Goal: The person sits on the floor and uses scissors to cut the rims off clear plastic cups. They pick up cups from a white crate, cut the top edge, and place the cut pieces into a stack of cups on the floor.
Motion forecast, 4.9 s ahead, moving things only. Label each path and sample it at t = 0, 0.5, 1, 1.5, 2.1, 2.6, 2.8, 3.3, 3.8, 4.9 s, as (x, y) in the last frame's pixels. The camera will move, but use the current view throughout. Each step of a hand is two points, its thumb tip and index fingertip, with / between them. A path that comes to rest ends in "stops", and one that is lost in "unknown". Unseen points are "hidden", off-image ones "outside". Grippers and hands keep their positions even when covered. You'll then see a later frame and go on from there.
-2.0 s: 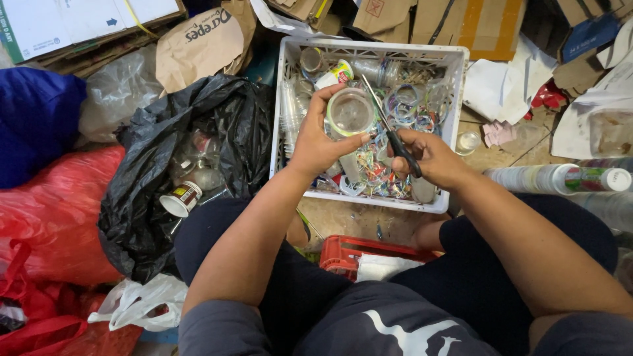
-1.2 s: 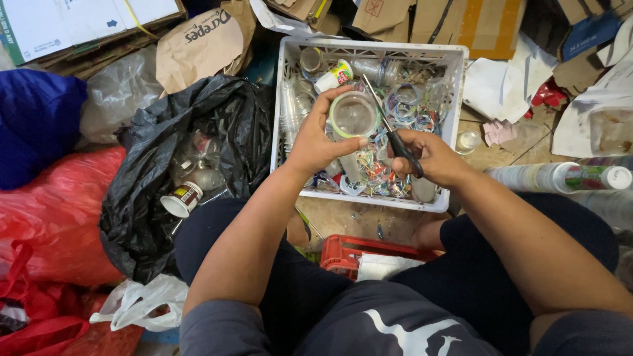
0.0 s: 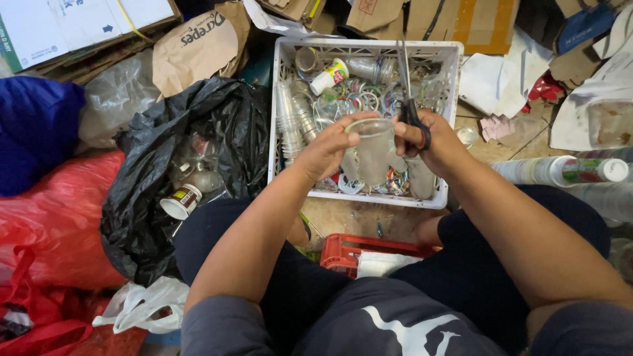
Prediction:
black-handled scissors: (408, 104) (415, 104) (406, 117) (380, 138) (383, 137) (383, 136) (383, 137) (382, 141) stops
clear plastic cup with green rim: (371, 148) (382, 131) (377, 120) (347, 108) (352, 118) (350, 118) (347, 119) (342, 123) (348, 124) (343, 135)
left hand: (365, 139)/(379, 114) (377, 155)/(369, 104) (368, 132)/(360, 99) (335, 116)/(328, 93) (338, 126)/(337, 98) (333, 126)/(333, 95) (332, 126)/(332, 96) (325, 127)/(330, 99) (331, 131)/(335, 102) (329, 128)/(331, 114)
right hand: (396, 126)/(398, 130) (399, 127)/(405, 130) (385, 140)/(395, 143) (371, 167)/(374, 155) (374, 164)/(381, 158) (373, 164)/(382, 158) (375, 164)/(385, 159) (378, 170)/(388, 163) (377, 166)/(386, 162) (384, 174)/(392, 168)

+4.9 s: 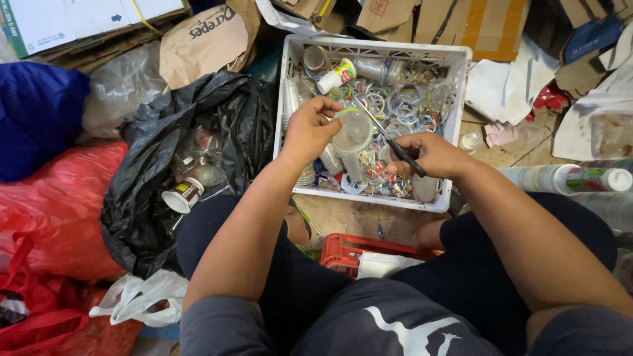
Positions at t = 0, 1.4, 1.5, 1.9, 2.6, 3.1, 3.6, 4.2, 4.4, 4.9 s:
clear plastic cup with green rim: (351, 132) (355, 113) (358, 116) (355, 116) (349, 120) (350, 122) (350, 127) stops
left hand: (338, 124)/(341, 110) (372, 139)/(345, 90) (372, 141)/(348, 94) (371, 142)/(349, 94) (359, 148)/(349, 95) (355, 153)/(346, 99) (351, 157)/(349, 104) stops
right hand: (391, 173)/(399, 167) (379, 166)/(385, 158) (379, 164)/(386, 158) (383, 163)/(393, 160) stops

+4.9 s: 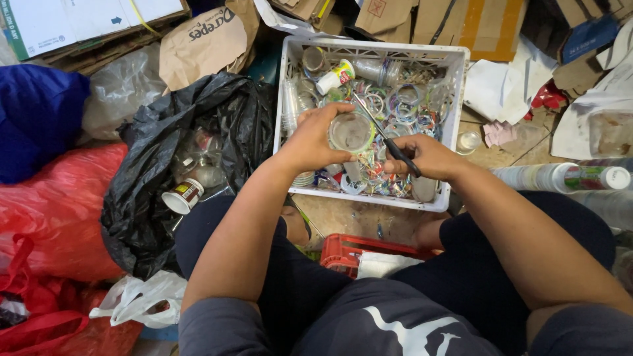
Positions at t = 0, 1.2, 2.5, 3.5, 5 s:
black-handled scissors: (386, 139) (528, 68) (587, 353) (551, 338) (434, 92)
clear plastic cup with green rim: (351, 133) (438, 78) (578, 335) (536, 321) hidden
left hand: (352, 162)/(351, 110) (394, 88)/(397, 76) (568, 305)/(606, 283) (582, 312)/(607, 301) (320, 85)/(318, 74)
right hand: (386, 168)/(395, 165) (486, 93)/(487, 83) (556, 344)/(574, 355) (530, 327)/(542, 336) (414, 110)/(424, 92)

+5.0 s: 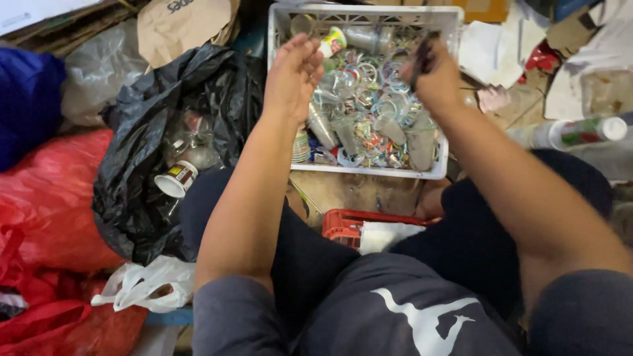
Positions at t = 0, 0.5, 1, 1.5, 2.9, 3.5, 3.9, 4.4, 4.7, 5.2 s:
black-handled scissors: (423, 54) (360, 103) (336, 112) (357, 89) (392, 78) (371, 68) (380, 76) (354, 106) stops
clear plastic cup with pink rim: (346, 134) (346, 134) (337, 129) (332, 125) (357, 104) (332, 116) (317, 61) (320, 68) stops
left hand: (305, 49)/(302, 38) (274, 65)/(271, 62) (283, 66)/(273, 61) (318, 120)/(302, 102) (313, 141)/(305, 121) (346, 92)/(344, 91) (340, 85)/(304, 39) (345, 91)/(301, 56) (346, 93)/(301, 61) (345, 95)/(295, 65)
right hand: (403, 74)/(414, 55) (360, 119)/(364, 108) (341, 125)/(340, 110) (346, 105)/(355, 98) (376, 93)/(385, 85) (354, 106)/(359, 82) (358, 106)/(368, 91) (339, 129)/(350, 124) (341, 127)/(354, 124) (342, 126)/(356, 123)

